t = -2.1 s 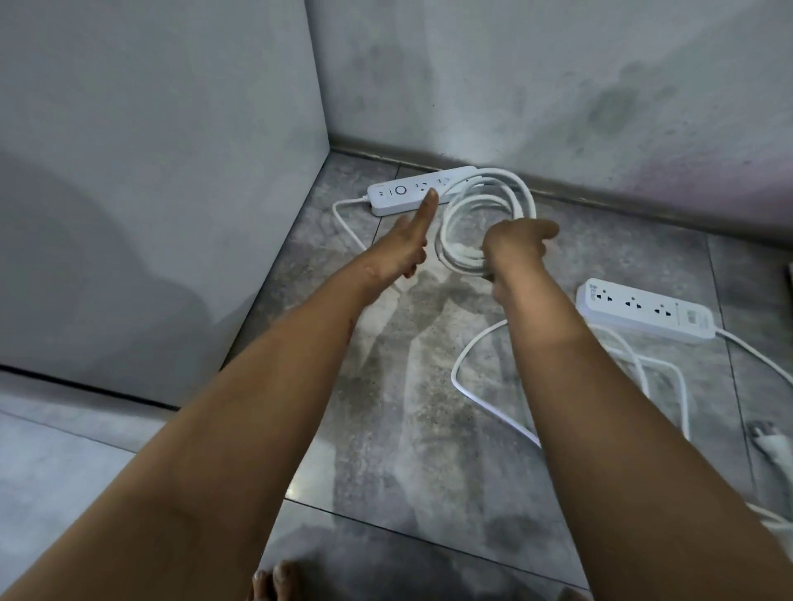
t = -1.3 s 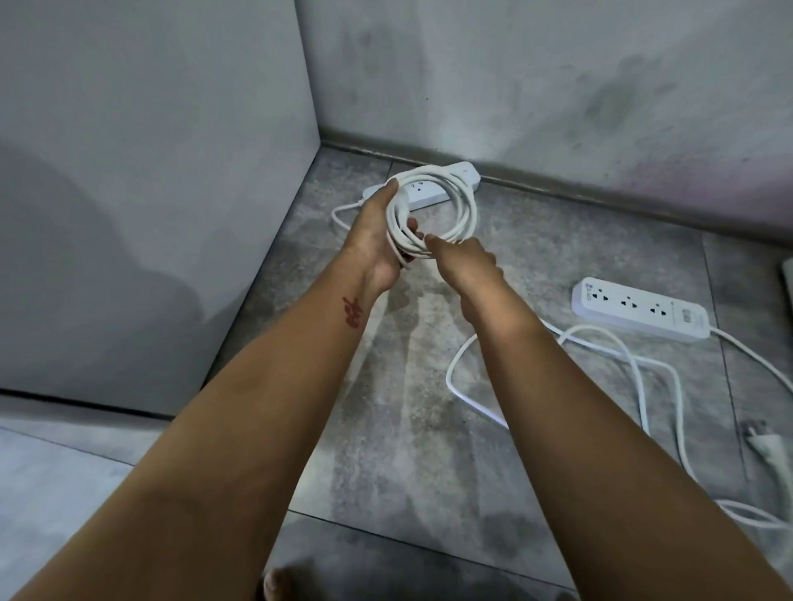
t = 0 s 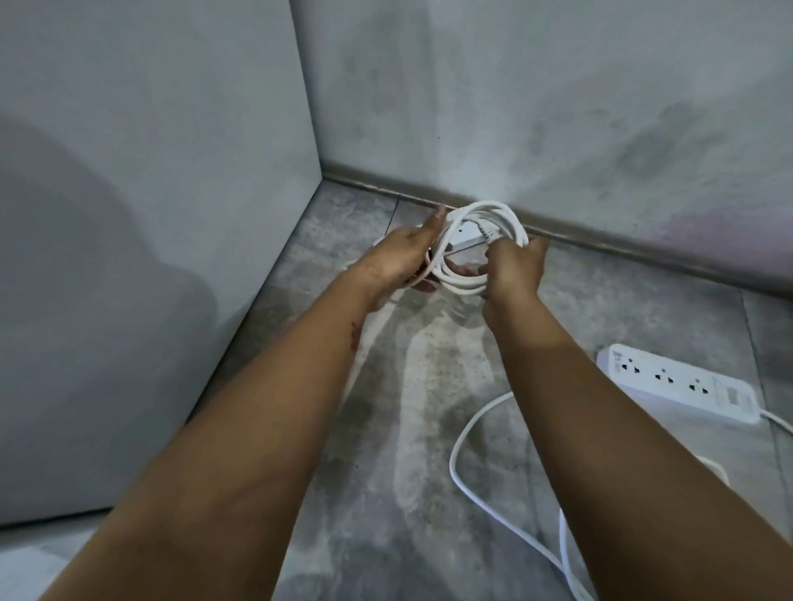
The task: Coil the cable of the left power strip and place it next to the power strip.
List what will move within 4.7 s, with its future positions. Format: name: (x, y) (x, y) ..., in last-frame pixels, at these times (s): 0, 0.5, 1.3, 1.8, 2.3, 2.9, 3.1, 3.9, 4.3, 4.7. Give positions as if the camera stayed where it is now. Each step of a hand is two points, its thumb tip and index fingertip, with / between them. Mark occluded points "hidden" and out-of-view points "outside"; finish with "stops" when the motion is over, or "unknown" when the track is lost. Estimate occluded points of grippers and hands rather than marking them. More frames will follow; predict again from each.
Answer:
white power strip with round button: (456, 238) (456, 238) (456, 238) (456, 238) (456, 238) (456, 238) (487, 250) (428, 249) (390, 216) (388, 199)
white power strip cable: (478, 248) (462, 247) (466, 252) (439, 237) (434, 270) (469, 302) (485, 313) (507, 301) (509, 269) (491, 263)
left hand: (443, 206)/(458, 254) (454, 205)/(445, 230) (430, 208)/(428, 268) (401, 189)/(425, 237) (426, 203)/(427, 239) (430, 250)/(480, 226) (446, 265)/(503, 241) (412, 272)/(424, 231) (397, 239)/(390, 193) (395, 211)/(394, 176)
right hand: (500, 252)/(506, 235) (473, 251)/(496, 246) (493, 233)/(499, 233) (448, 243)/(451, 253) (432, 235)/(434, 229) (476, 265)/(479, 265) (492, 277)/(492, 276) (527, 268)/(532, 276) (534, 257)/(540, 265) (511, 250)/(517, 259)

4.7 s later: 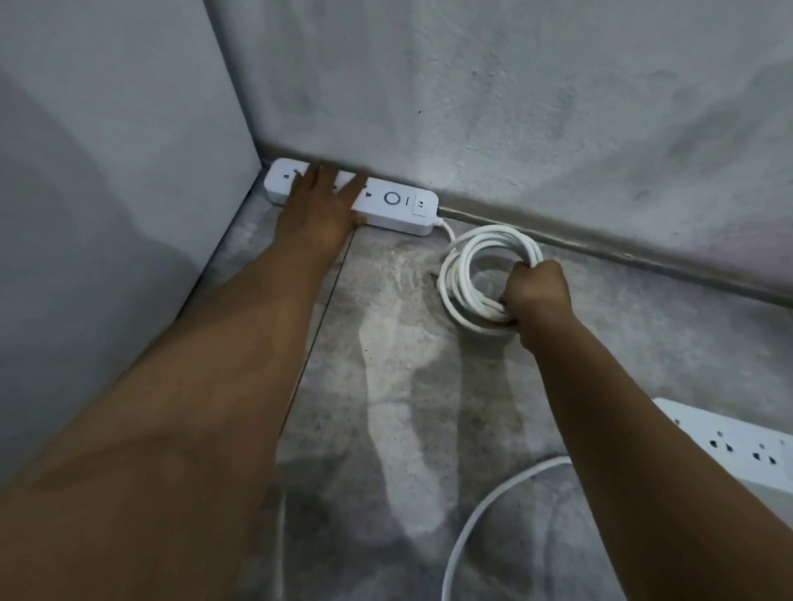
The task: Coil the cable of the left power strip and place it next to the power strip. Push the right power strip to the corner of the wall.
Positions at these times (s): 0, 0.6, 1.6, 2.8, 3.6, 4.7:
white power strip cable: (489, 279) (491, 254) (472, 238) (480, 237) stops
white three-socket power strip: (736, 450) (736, 450) (736, 450) (736, 450) (769, 476) (723, 422)
left hand: (363, 212)/(360, 164) (469, 254)/(468, 203) (480, 267)/(467, 219) (485, 278)/(472, 215) (726, 500)/(700, 404) (675, 445)/(686, 383)
right hand: (516, 263)/(522, 272) (502, 253)/(500, 249) (491, 252)/(512, 221) (537, 319)/(564, 277) outside outside

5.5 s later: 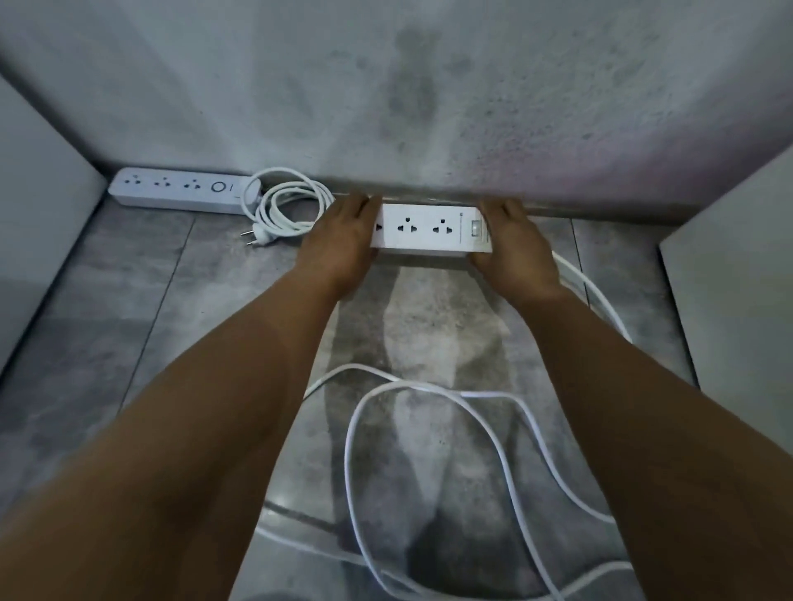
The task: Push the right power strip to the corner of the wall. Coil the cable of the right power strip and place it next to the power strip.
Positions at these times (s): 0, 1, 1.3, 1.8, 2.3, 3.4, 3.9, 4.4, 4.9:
white three-socket power strip: (423, 228) (409, 206) stops
white power strip cable: (471, 459) (471, 459) (471, 459) (471, 459) (487, 428) (413, 362) (402, 330) (430, 321) (400, 308)
left hand: (371, 248)/(372, 192) (388, 235)/(376, 194) (396, 229)/(377, 188) (434, 288)/(415, 239) (526, 455)/(517, 384) (329, 197)/(332, 270) (305, 300)/(296, 319) (364, 362)/(391, 412) (187, 262)/(282, 310)
right hand: (475, 250)/(480, 211) (454, 222)/(456, 192) (467, 231)/(471, 186) (536, 311)/(541, 275) (673, 508)/(688, 480) (439, 280)/(430, 324) (439, 212)/(441, 266) (530, 291)/(524, 285) (341, 369)/(340, 406)

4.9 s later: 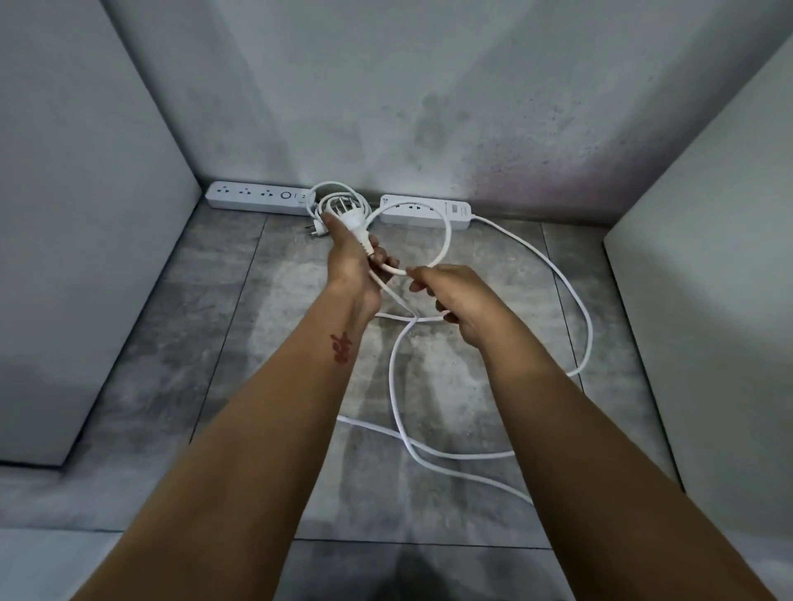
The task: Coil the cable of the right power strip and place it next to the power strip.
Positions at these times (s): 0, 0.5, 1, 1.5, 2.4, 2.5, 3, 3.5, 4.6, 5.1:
white power strip cable: (415, 291) (412, 297) (429, 292) (405, 304) (424, 272) (422, 275) (457, 255) (479, 242) (426, 260) (432, 295)
left hand: (326, 212)/(377, 238) (389, 223)/(396, 251) (425, 237)/(425, 268) (403, 250)/(416, 275) (395, 221)/(402, 255) (389, 217)/(401, 255) (405, 240)/(430, 289) (443, 302)/(452, 334) (392, 224)/(396, 233) (415, 255)/(411, 260)
right hand: (410, 269)/(411, 287) (416, 225)/(432, 228) (468, 220)/(459, 242) (443, 252)/(456, 246) (448, 234)/(442, 251) (455, 229)/(443, 264) (502, 227)/(486, 246) (530, 222)/(511, 235) (443, 242)/(461, 250) (472, 221)/(463, 264)

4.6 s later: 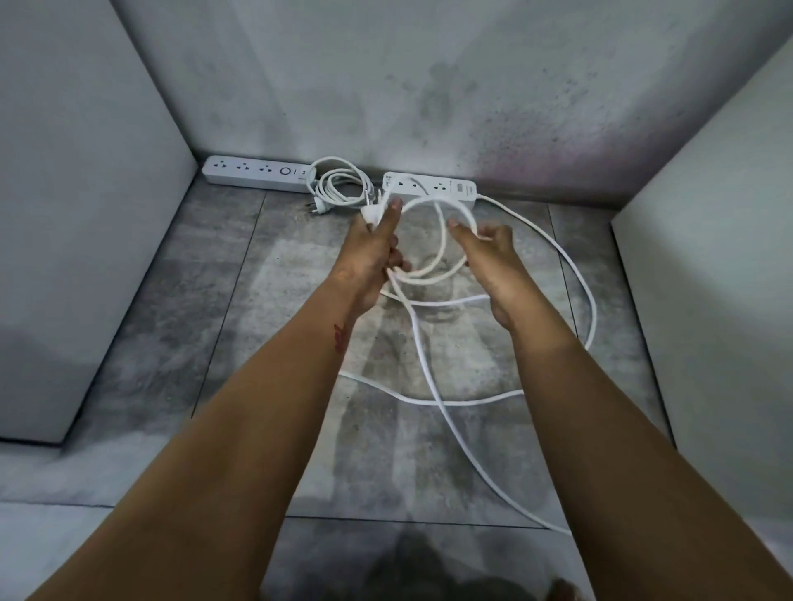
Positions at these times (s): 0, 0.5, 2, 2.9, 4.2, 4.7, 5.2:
white power strip cable: (429, 242) (433, 277) (451, 273) (421, 283) (403, 249) (426, 257) (426, 256)
left hand: (395, 201)/(399, 212) (419, 235)/(415, 240) (431, 242)/(438, 288) (414, 226)/(395, 255) (374, 204)/(363, 236) (444, 217)/(428, 224) (424, 230)/(411, 222)
right hand: (449, 221)/(466, 230) (479, 199)/(469, 244) (481, 215)/(473, 227) (490, 195)/(478, 219) (418, 250)/(430, 224) (433, 263)/(458, 253) (438, 288)/(436, 267)

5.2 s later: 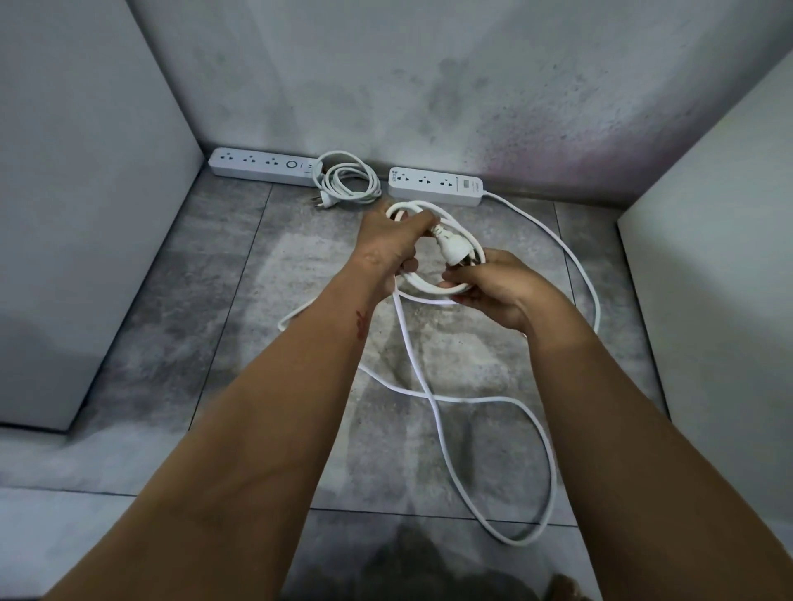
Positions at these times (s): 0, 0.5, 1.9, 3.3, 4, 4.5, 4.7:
white power strip cable: (434, 250) (425, 251) (436, 288) (464, 259) (430, 234) (425, 269) (431, 288)
left hand: (432, 224)/(419, 216) (418, 228)/(409, 214) (432, 226)/(424, 259) (422, 243)/(428, 292) (412, 222)/(428, 239) (407, 273)/(410, 256) (419, 288)/(431, 273)
right hand: (445, 283)/(443, 262) (450, 262)/(453, 264) (442, 228)/(437, 256) (505, 212)/(500, 244) (477, 235)/(445, 252) (453, 237)/(478, 203) (431, 262)/(436, 248)

